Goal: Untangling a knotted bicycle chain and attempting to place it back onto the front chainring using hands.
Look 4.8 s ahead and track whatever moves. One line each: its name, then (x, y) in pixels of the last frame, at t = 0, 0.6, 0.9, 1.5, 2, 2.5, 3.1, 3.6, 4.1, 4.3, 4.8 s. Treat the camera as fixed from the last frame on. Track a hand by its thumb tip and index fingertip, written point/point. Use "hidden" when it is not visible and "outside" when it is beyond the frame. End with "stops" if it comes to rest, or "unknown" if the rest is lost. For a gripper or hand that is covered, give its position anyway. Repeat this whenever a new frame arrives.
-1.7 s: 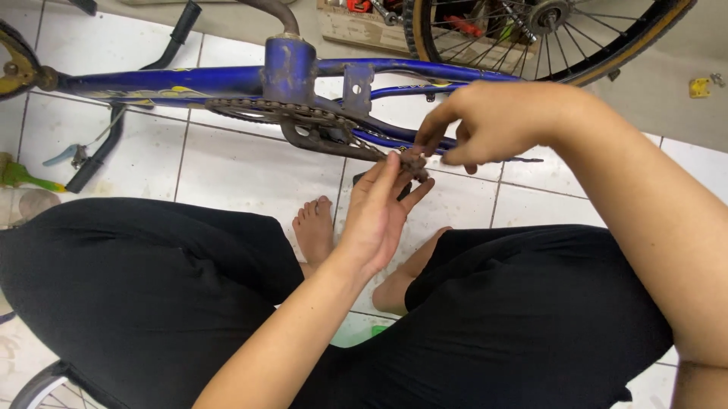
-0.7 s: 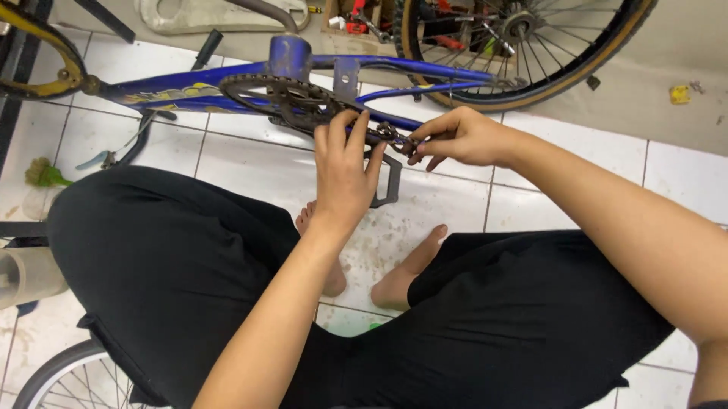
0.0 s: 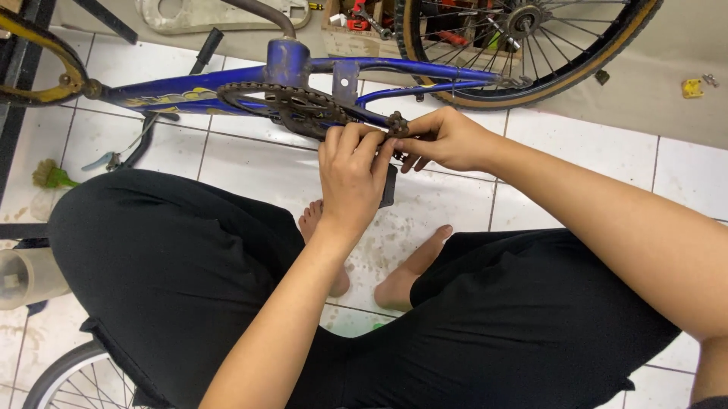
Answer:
rusty bicycle chain: (392, 125) (384, 133) (379, 136) (381, 141) (384, 152) (389, 156) (385, 143) (392, 130) (395, 124) (394, 122) (359, 107)
left hand: (393, 140)/(383, 144) (391, 148)/(381, 145) (386, 155)/(376, 148) (381, 155)/(372, 151) (372, 155)/(366, 151) (372, 158)/(368, 151) (365, 160)/(359, 151) (359, 143)/(354, 133) (364, 124)/(361, 113) (367, 114)/(367, 101) (319, 79)/(328, 79)
right hand: (396, 150)/(388, 141) (394, 139)/(378, 124) (385, 134)/(372, 124) (385, 123)/(369, 114) (404, 144)/(386, 131) (391, 140)/(395, 148) (401, 108)/(399, 125) (428, 92)/(422, 117) (437, 101)/(436, 115) (443, 118)/(445, 117) (421, 115)/(430, 117)

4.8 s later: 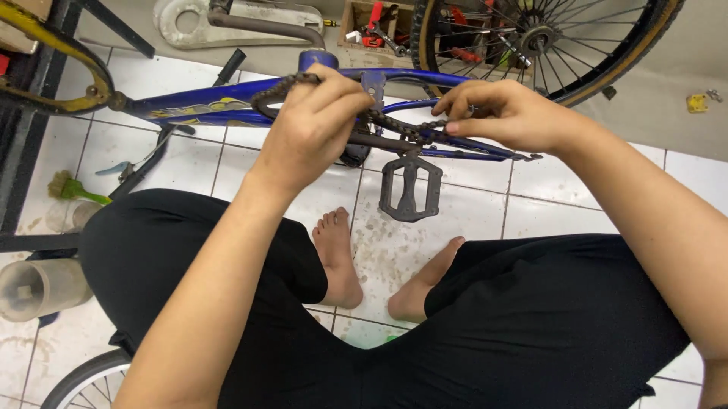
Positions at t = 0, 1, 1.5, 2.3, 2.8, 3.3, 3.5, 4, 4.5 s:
rusty bicycle chain: (392, 124) (321, 99) (288, 113) (294, 140) (404, 188) (411, 221) (409, 239) (378, 259) (381, 257)
blue bicycle frame: (318, 68) (316, 82) (315, 87) (319, 70) (318, 73) (318, 71) (318, 67) (331, 57) (331, 64)
left hand: (359, 98)/(368, 98) (285, 93)/(267, 77) (231, 123)/(218, 120) (276, 165)/(285, 177) (454, 263)/(441, 252) (433, 306)/(424, 306) (426, 352)/(407, 349) (414, 383)/(387, 371) (409, 394)/(383, 380)
right hand: (451, 130)/(458, 133) (428, 142)/(432, 139) (426, 143)/(437, 151) (420, 125)/(433, 127) (418, 129)/(433, 133) (416, 137)/(450, 116) (420, 125)/(461, 109) (431, 91)/(463, 93) (440, 102)/(448, 108)

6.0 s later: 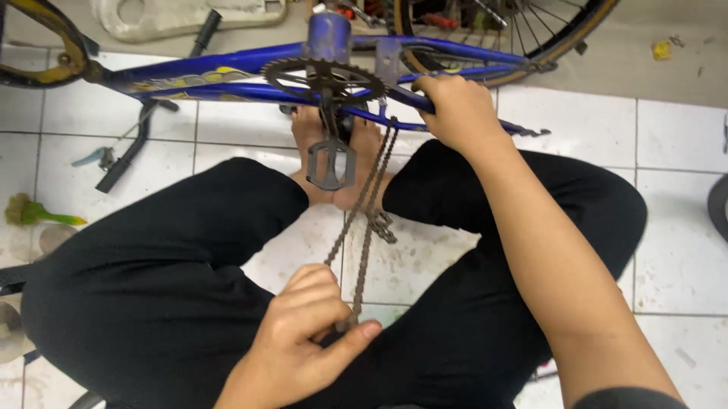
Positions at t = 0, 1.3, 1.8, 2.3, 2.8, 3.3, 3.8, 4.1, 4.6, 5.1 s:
rusty bicycle chain: (371, 222) (423, 221) (397, 219) (391, 214) (362, 218) (353, 222) (351, 225) (351, 223) (354, 216) (350, 200)
left hand: (382, 321)/(335, 341) (365, 330)/(339, 321) (399, 252)/(399, 213) (388, 248)/(377, 231) (354, 253)/(347, 235) (341, 246)/(338, 222) (336, 247)/(339, 243) (333, 245)/(336, 238) (332, 225)/(339, 211) (351, 206)/(332, 180)
right hand: (427, 111)/(417, 89) (427, 230)/(430, 218) (407, 225)/(393, 219) (420, 205)/(400, 200) (402, 213)/(383, 207) (360, 202)/(351, 211) (337, 205)/(375, 205) (335, 203)/(374, 204) (339, 192)/(374, 205) (341, 169)/(372, 196)

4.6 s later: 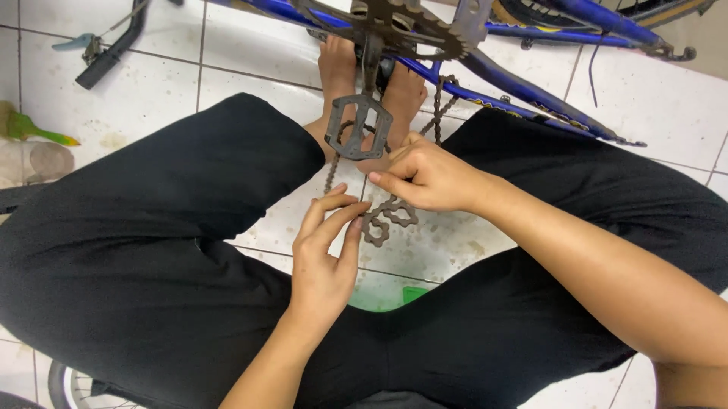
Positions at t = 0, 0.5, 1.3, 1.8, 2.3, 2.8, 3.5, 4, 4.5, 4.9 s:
rusty bicycle chain: (387, 212) (385, 194) (409, 189) (386, 206) (415, 174) (414, 192) (418, 202) (414, 185) (403, 179) (394, 181)
left hand: (358, 222)/(369, 207) (384, 201)/(366, 165) (395, 268)/(367, 291) (336, 292)/(320, 268) (414, 206)/(410, 173) (419, 206)/(423, 208) (425, 204)/(431, 204) (409, 199)/(410, 194) (398, 191)/(409, 189) (396, 192)/(411, 168)
right hand: (371, 177)/(412, 200) (379, 152)/(413, 192) (412, 94)/(454, 135) (417, 113)/(464, 140) (413, 140)/(441, 168) (420, 185)/(418, 183) (426, 203)/(428, 194) (413, 207)/(425, 204) (402, 192)/(414, 186) (402, 191)/(404, 180)

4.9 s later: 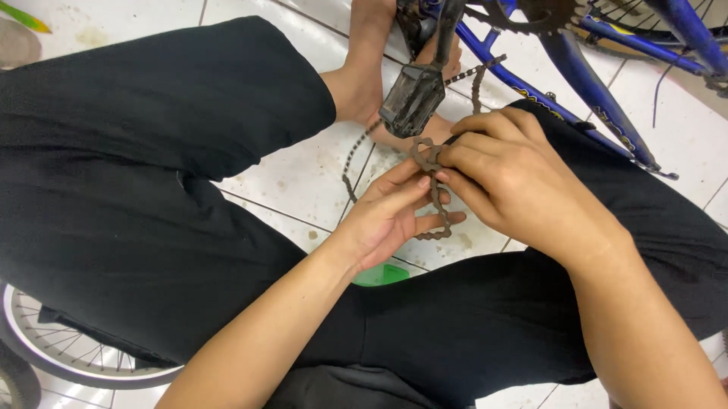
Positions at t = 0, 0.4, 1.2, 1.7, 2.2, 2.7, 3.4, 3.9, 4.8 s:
rusty bicycle chain: (430, 165) (416, 162) (417, 171) (422, 172) (429, 167) (433, 170) (426, 145) stops
left hand: (429, 178)/(450, 154) (418, 169)/(430, 141) (426, 181)/(421, 164) (434, 185)/(427, 166) (449, 190)/(439, 158) (460, 189)/(432, 176) (422, 149)/(421, 134) (428, 163)/(417, 163) (433, 189)/(428, 182)
right hand: (439, 178)/(441, 166) (425, 164)/(434, 139) (431, 173)/(441, 171) (438, 180)/(455, 180) (448, 181)/(457, 172) (470, 186)/(453, 173) (476, 184)/(446, 143) (456, 144)/(435, 122) (455, 105)/(448, 106)

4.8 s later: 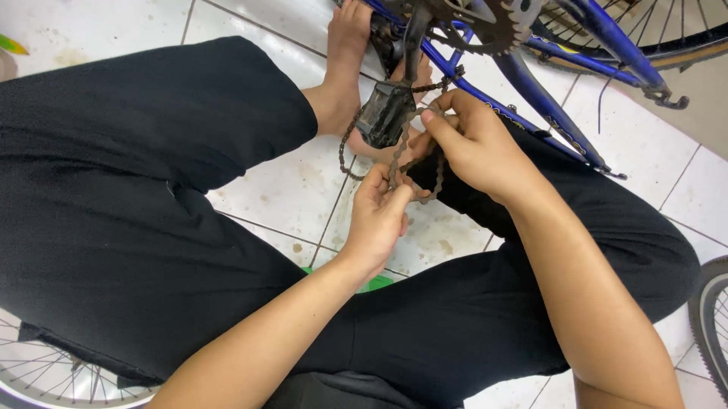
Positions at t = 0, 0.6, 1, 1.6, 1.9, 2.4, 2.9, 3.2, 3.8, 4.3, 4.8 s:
rusty bicycle chain: (404, 153) (424, 153) (425, 156) (425, 179) (444, 187) (451, 195) (459, 201) (446, 181) (404, 178) (421, 170) (440, 188)
left hand: (410, 191)/(405, 185) (409, 189)/(402, 188) (399, 184)/(399, 180) (400, 197)/(406, 192) (404, 204)/(409, 206) (399, 200)/(407, 197) (378, 191)/(371, 187) (374, 197)/(359, 189) (383, 206)/(360, 202) (433, 229)/(397, 236) (458, 234)/(448, 223)
right hand: (424, 113)/(419, 115) (475, 90)/(455, 60) (490, 140)/(467, 80) (456, 256)/(446, 202) (662, 233)/(633, 183) (606, 289)/(569, 258) (646, 293)/(632, 247) (648, 317)/(685, 257) (472, 238)/(480, 198) (446, 172)/(444, 161) (442, 179)/(426, 169)

